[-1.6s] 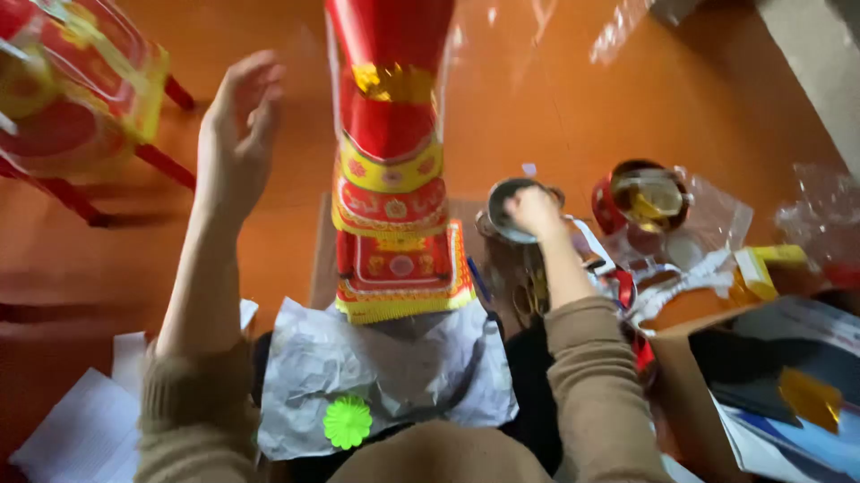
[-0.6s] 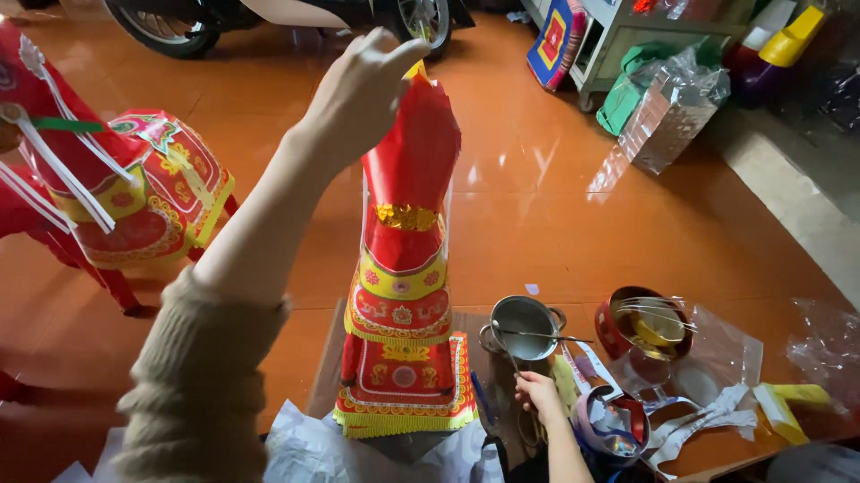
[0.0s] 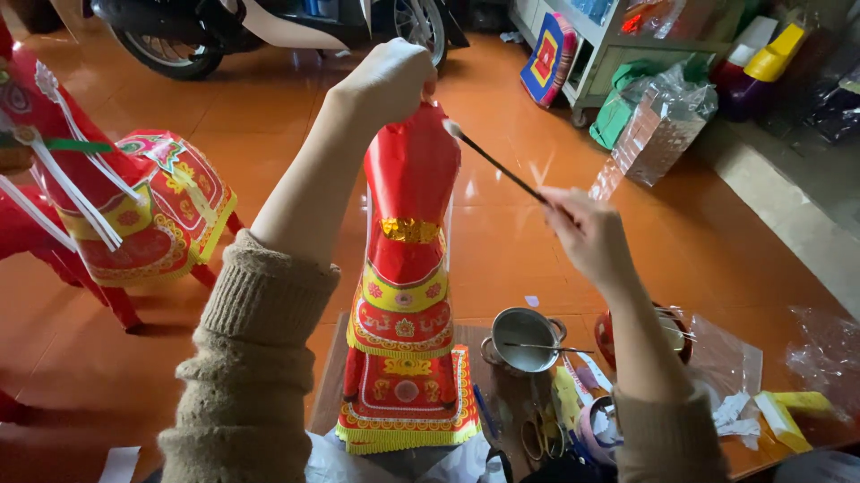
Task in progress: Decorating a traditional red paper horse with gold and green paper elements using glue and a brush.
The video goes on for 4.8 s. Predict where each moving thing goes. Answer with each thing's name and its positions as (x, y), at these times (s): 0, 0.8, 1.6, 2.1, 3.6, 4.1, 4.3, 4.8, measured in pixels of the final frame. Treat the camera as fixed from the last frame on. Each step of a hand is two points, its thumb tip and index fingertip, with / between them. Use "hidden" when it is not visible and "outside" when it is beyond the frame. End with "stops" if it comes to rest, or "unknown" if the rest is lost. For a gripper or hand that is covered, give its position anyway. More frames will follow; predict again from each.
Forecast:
long dark glue brush: (524, 185) (527, 138) (552, 312) (511, 299) (496, 187) (438, 165) (453, 134) (477, 145)
left hand: (404, 94)/(429, 93) (390, 96)/(425, 98) (396, 106)/(424, 93) (408, 120)/(425, 104) (399, 200)/(402, 189) (398, 210)/(397, 190) (396, 210)/(397, 198) (393, 209)/(400, 197)
right hand: (546, 209)/(535, 197) (569, 143)/(544, 135) (568, 311)/(560, 311) (516, 333)/(509, 316) (520, 207)/(507, 195) (451, 163)/(440, 145) (451, 131)/(447, 127) (538, 154)/(496, 138)

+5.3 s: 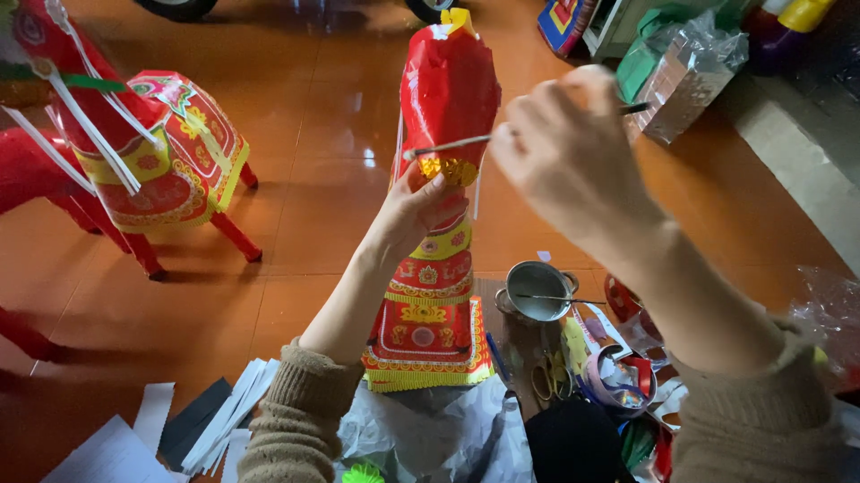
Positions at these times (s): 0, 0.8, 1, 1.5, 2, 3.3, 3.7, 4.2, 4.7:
red paper horse with gold muzzle: (437, 225) (442, 220) (439, 220) (439, 225) (438, 223) (439, 231) (439, 231) (435, 229) (417, 217)
long dark glue brush: (517, 133) (540, 200) (498, 224) (460, 244) (439, 247) (571, 268) (547, 322) (534, 307) (534, 307)
left hand: (444, 181)/(448, 156) (436, 173)/(438, 150) (426, 166)/(435, 152) (394, 149)/(439, 153) (385, 146)/(434, 151) (358, 208)/(386, 206) (335, 335)/(344, 330) (382, 333)/(380, 311) (367, 337)/(371, 316)
right hand: (518, 125)/(515, 129) (559, 222)/(547, 213) (506, 246)/(492, 234) (465, 271)/(448, 260) (451, 282)/(433, 273) (578, 274)/(575, 273) (554, 328)/(549, 326) (591, 254)/(580, 254) (364, 125)/(378, 117)

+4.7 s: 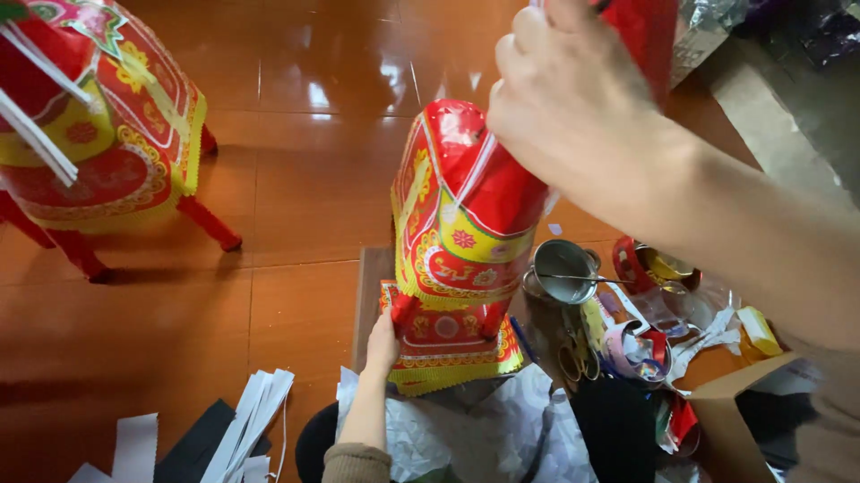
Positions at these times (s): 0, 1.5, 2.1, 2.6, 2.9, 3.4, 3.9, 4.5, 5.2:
red paper horse with gold muzzle: (486, 208) (456, 213) (454, 219) (479, 211) (475, 197) stops
long dark glue brush: (564, 295) (526, 215) (531, 224) (568, 293) (568, 288) (582, 301) stops
green paper strip with white back: hidden hidden hidden hidden hidden outside outside (329, 481) (423, 368)
left hand: (395, 334)/(397, 309) (411, 308)/(396, 303) (411, 314)/(396, 301) (410, 321)/(388, 297) (204, 430)/(189, 420) outside outside (378, 471)/(388, 456) (282, 417)/(285, 387)
right hand: (518, 109)/(530, 95) (592, 240)/(587, 219) (580, 239)/(574, 225) (593, 310)/(586, 300) (573, 299)/(568, 283) (488, 364)/(478, 354) (484, 375)/(474, 364) (455, 429)/(440, 435) (494, 338)/(479, 320)

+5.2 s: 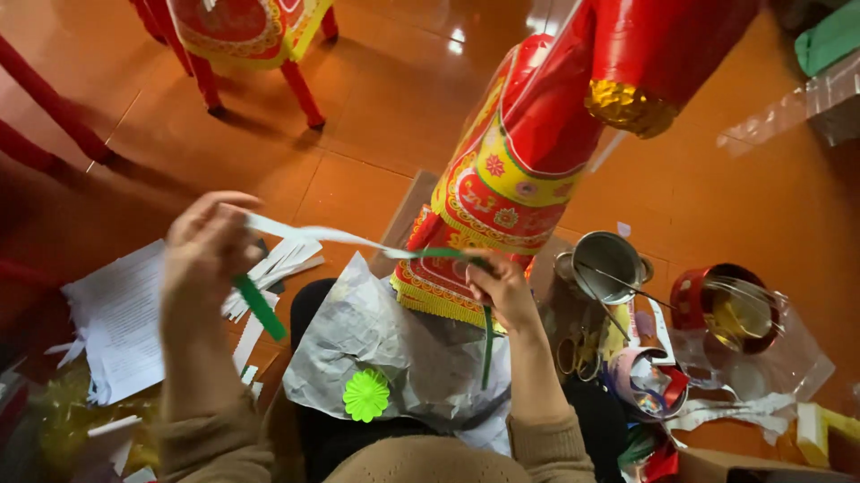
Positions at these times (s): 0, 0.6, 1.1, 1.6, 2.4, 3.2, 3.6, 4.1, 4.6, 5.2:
green paper strip with white back: (376, 246) (365, 242) (494, 256) (601, 214) (644, 87) (570, 78) (563, 82) (556, 80) (577, 76) (563, 67)
left hand: (243, 214)/(256, 197) (383, 265)/(387, 256) (500, 284)/(488, 266) (464, 172)/(474, 162) outside (503, 36)/(499, 38) (543, 48)/(535, 53) (550, 51)/(541, 48) (535, 50)/(551, 39) (549, 75)/(564, 80)
right hand: (469, 270)/(463, 249) (371, 291)/(385, 263) (514, 246)/(513, 218) (723, 278)/(725, 266) outside (656, 103)/(657, 99) (618, 74)/(616, 83) (608, 75)/(620, 71) (674, 86)/(645, 67) (676, 101)/(631, 76)

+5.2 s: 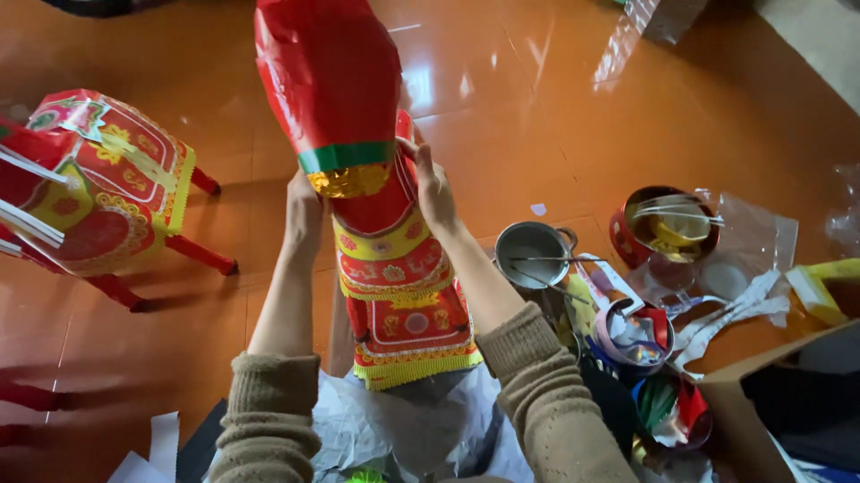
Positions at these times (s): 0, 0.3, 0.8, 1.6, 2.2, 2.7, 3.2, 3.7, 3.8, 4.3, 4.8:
left hand: (323, 175)/(343, 169) (330, 175)/(346, 161) (264, 230)/(284, 226) (249, 216)/(275, 195) (287, 153)/(324, 136) (294, 163)/(326, 147) (190, 362)/(193, 351) (271, 406)/(266, 400) (281, 400)/(270, 390) (258, 388)/(240, 386) (256, 386)/(252, 386)
right hand: (422, 146)/(395, 137) (401, 151)/(384, 127) (470, 254)/(482, 248) (412, 162)/(408, 149) (394, 143)/(398, 140) (418, 139)/(397, 129) (498, 290)/(488, 290) (460, 345)/(458, 342) (455, 350)/(452, 347) (447, 361)/(445, 358) (448, 362)/(446, 362)

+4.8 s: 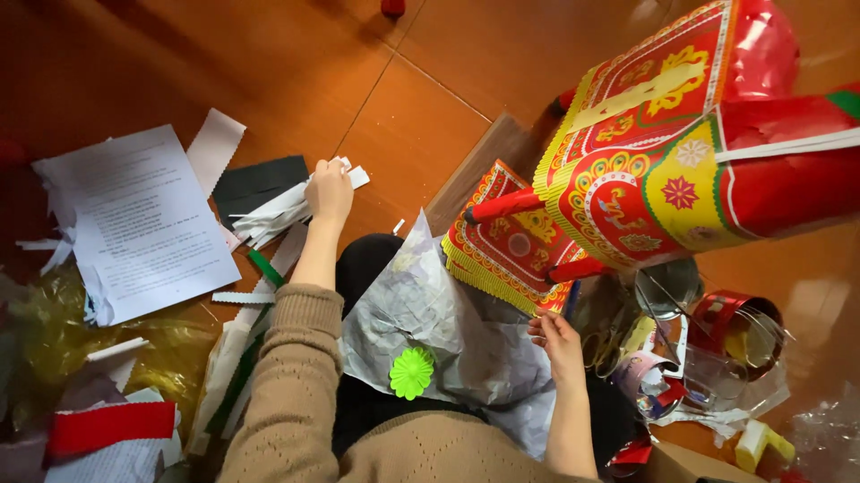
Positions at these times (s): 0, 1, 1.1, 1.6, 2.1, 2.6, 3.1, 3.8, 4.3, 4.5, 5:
white split paper tassel: (289, 204) (635, 353) (647, 351) (643, 268) (669, 281) (727, 357) (744, 395) (791, 410) outside outside outside
white split paper tassel: (282, 215) (583, 385) (584, 384) (613, 326) (582, 297) (639, 374) (613, 390) (712, 358) outside outside outside
left hand: (343, 172)/(340, 168) (626, 340)/(637, 310) (617, 325)/(627, 303) (612, 298)/(604, 310) (581, 298)/(584, 282) (695, 361)/(700, 340) (702, 373)/(698, 346) (780, 339)/(780, 292) outside outside outside
right hand: (545, 315)/(538, 310) (657, 340)/(656, 341) (674, 330)/(680, 331) (649, 268)/(645, 264) (675, 281)/(671, 273) (729, 351)/(737, 348) (731, 391)/(730, 382) (848, 386)/(837, 371) outside outside outside

